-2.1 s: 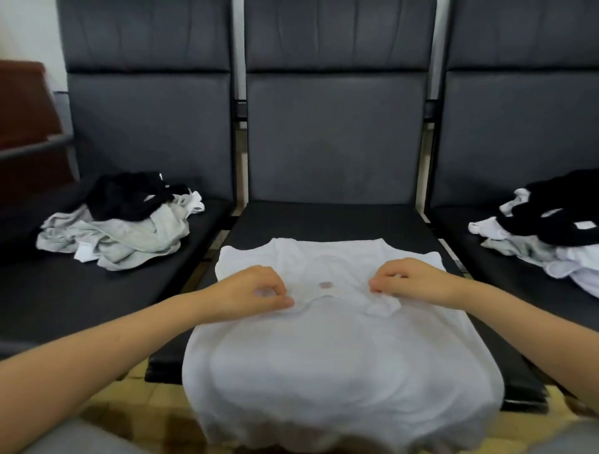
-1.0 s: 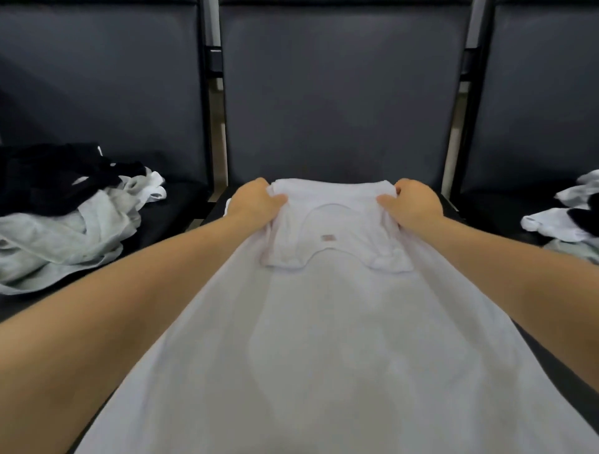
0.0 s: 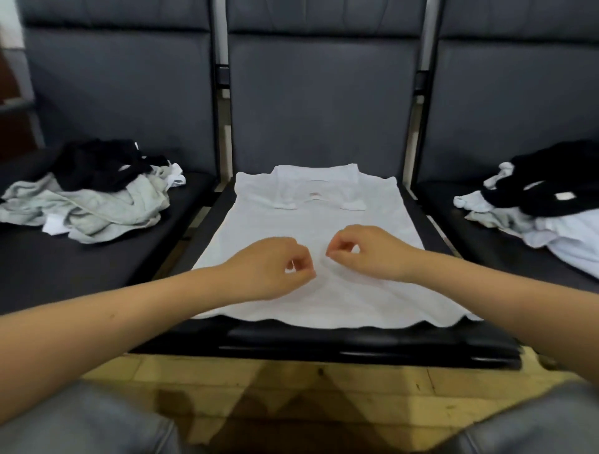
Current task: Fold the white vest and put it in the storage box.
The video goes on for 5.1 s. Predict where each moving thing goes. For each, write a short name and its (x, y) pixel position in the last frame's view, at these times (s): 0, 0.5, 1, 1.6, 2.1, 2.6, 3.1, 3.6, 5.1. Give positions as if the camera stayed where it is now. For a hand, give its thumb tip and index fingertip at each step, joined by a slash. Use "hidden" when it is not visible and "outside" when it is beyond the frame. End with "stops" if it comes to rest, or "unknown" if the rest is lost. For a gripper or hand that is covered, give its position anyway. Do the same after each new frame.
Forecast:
white vest: (320, 242) (318, 237) (316, 237) (321, 227) (320, 222) (323, 236) (316, 247) (323, 228) (321, 216)
left hand: (314, 270)/(310, 275) (294, 275)/(292, 284) (304, 271)/(298, 273) (246, 229)/(238, 240) (218, 218)/(218, 231) (227, 218)/(231, 229) (211, 216)/(206, 232) (227, 178)/(232, 187) (284, 236)/(278, 242)
right hand: (331, 253)/(328, 257) (341, 286)/(342, 291) (324, 293)/(332, 288) (419, 240)/(423, 249) (426, 239)/(427, 248) (430, 246)/(433, 262) (433, 227)/(431, 225) (424, 184)/(424, 195) (462, 233)/(471, 239)

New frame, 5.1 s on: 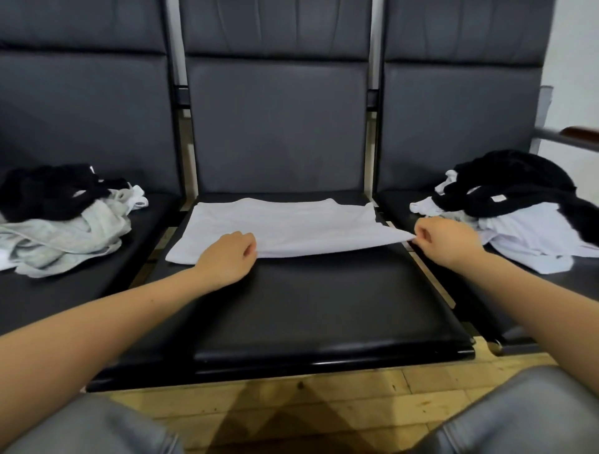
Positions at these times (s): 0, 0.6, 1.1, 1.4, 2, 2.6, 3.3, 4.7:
white vest: (288, 228) (287, 237) (290, 236) (292, 239) (293, 247) (259, 248) (268, 253) (260, 250)
left hand: (252, 251)/(246, 257) (264, 244)/(260, 252) (248, 241)/(237, 229) (254, 244)/(239, 238) (255, 240)/(242, 230) (219, 237)/(223, 240) (266, 220)/(259, 221) (224, 214)/(239, 231)
right hand: (416, 235)/(424, 240) (374, 224)/(393, 246) (392, 219)/(408, 239) (388, 232)/(405, 249) (363, 228)/(369, 231) (269, 211)/(275, 223) (322, 234)/(321, 245) (247, 208)/(246, 221)

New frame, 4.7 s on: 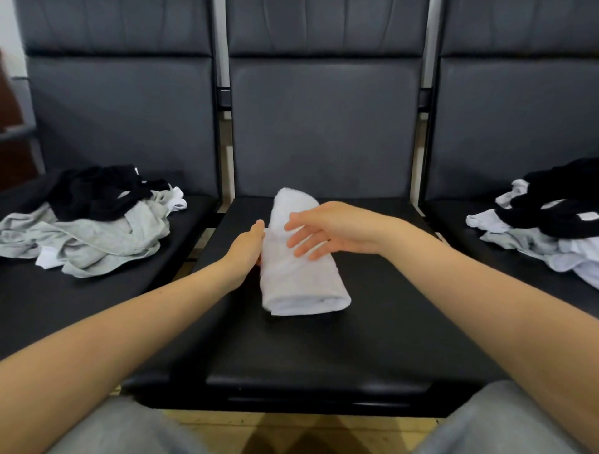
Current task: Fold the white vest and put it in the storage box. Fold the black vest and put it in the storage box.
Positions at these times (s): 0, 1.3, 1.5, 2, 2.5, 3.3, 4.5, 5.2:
white vest: (299, 262) (307, 237) (274, 209) (243, 189) (118, 223) outside hidden hidden
black vest: (54, 193) (54, 193) (54, 193) (54, 193) (54, 193) (54, 193) (54, 193) (12, 207)
left hand: (262, 221)/(277, 240) (266, 180)/(294, 196) (252, 170)/(268, 173) (191, 163)/(216, 156) outside/(48, 207) outside outside outside/(15, 242)
right hand: (289, 218)/(286, 231) (308, 212)/(299, 203) (294, 218)/(290, 224) (272, 208)/(268, 212) (170, 217)/(185, 215) outside (12, 253)/(1, 274) (45, 190)/(70, 185)

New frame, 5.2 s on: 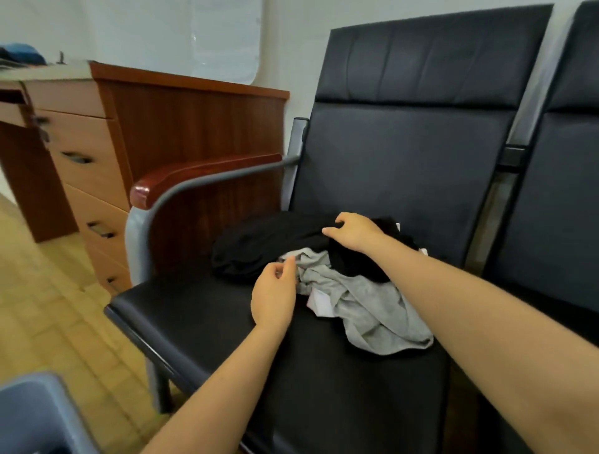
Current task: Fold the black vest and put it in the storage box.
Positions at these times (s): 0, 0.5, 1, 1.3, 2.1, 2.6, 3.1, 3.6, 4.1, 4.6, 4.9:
black vest: (295, 236) (332, 182) outside hidden outside outside outside outside outside outside outside
right hand: (322, 227)/(335, 224) (408, 56)/(408, 64) unknown

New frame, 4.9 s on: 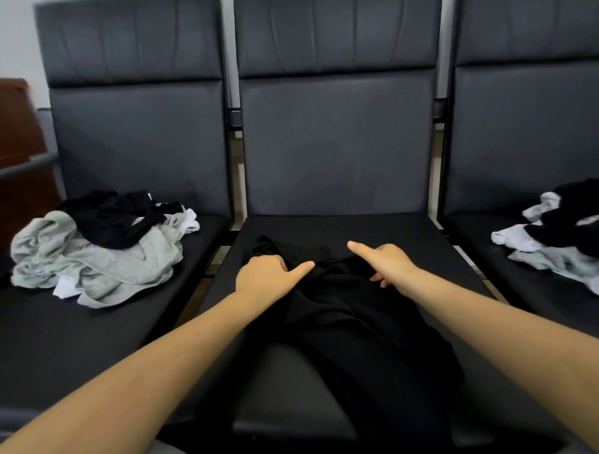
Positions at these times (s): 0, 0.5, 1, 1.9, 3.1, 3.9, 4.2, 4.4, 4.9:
black vest: (360, 332) (355, 319) (353, 323) (370, 165) (345, 294) (346, 322) (338, 336) (334, 332) (318, 332)
left hand: (309, 257)/(283, 276) (255, 206)/(255, 229) (270, 227)/(274, 214) outside (281, 185)/(283, 188) (272, 227)/(255, 238) (266, 279)/(252, 289) (243, 256)/(243, 260) (223, 249)/(217, 248)
right hand: (351, 242)/(364, 261) (403, 206)/(401, 204) (380, 228)/(380, 225) outside (392, 190)/(395, 186) (420, 232)/(422, 242) (431, 264)/(453, 278) (429, 280)/(442, 293) (443, 250)/(450, 266)

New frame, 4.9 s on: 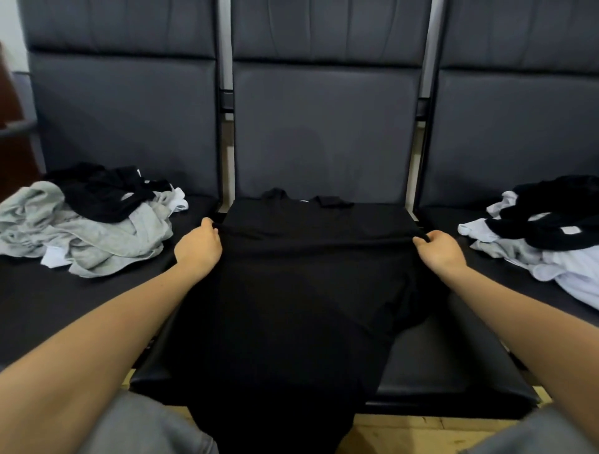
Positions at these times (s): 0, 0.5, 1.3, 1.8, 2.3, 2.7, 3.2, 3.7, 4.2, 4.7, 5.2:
black vest: (299, 309) (294, 306) (291, 300) (295, 293) (302, 291) (326, 317) (329, 315) (319, 307) (326, 304) (318, 296) (315, 283)
left hand: (213, 228)/(207, 227) (221, 249)/(198, 242) (196, 253)/(199, 259) (215, 247)/(208, 263) (193, 260)/(203, 269) (212, 306)/(201, 322) (231, 260)/(221, 270) (237, 230)/(241, 224) (225, 242)/(234, 239) (262, 201)/(260, 199) (270, 171)/(272, 178)
right hand: (415, 238)/(420, 252) (401, 266)/(421, 277) (428, 217)/(425, 223) (383, 272)/(394, 276) (436, 247)/(426, 256) (463, 317)/(481, 327) (421, 278)/(443, 289) (398, 229)/(405, 230) (424, 247)/(423, 240) (355, 211)/(358, 199) (343, 172)/(345, 179)

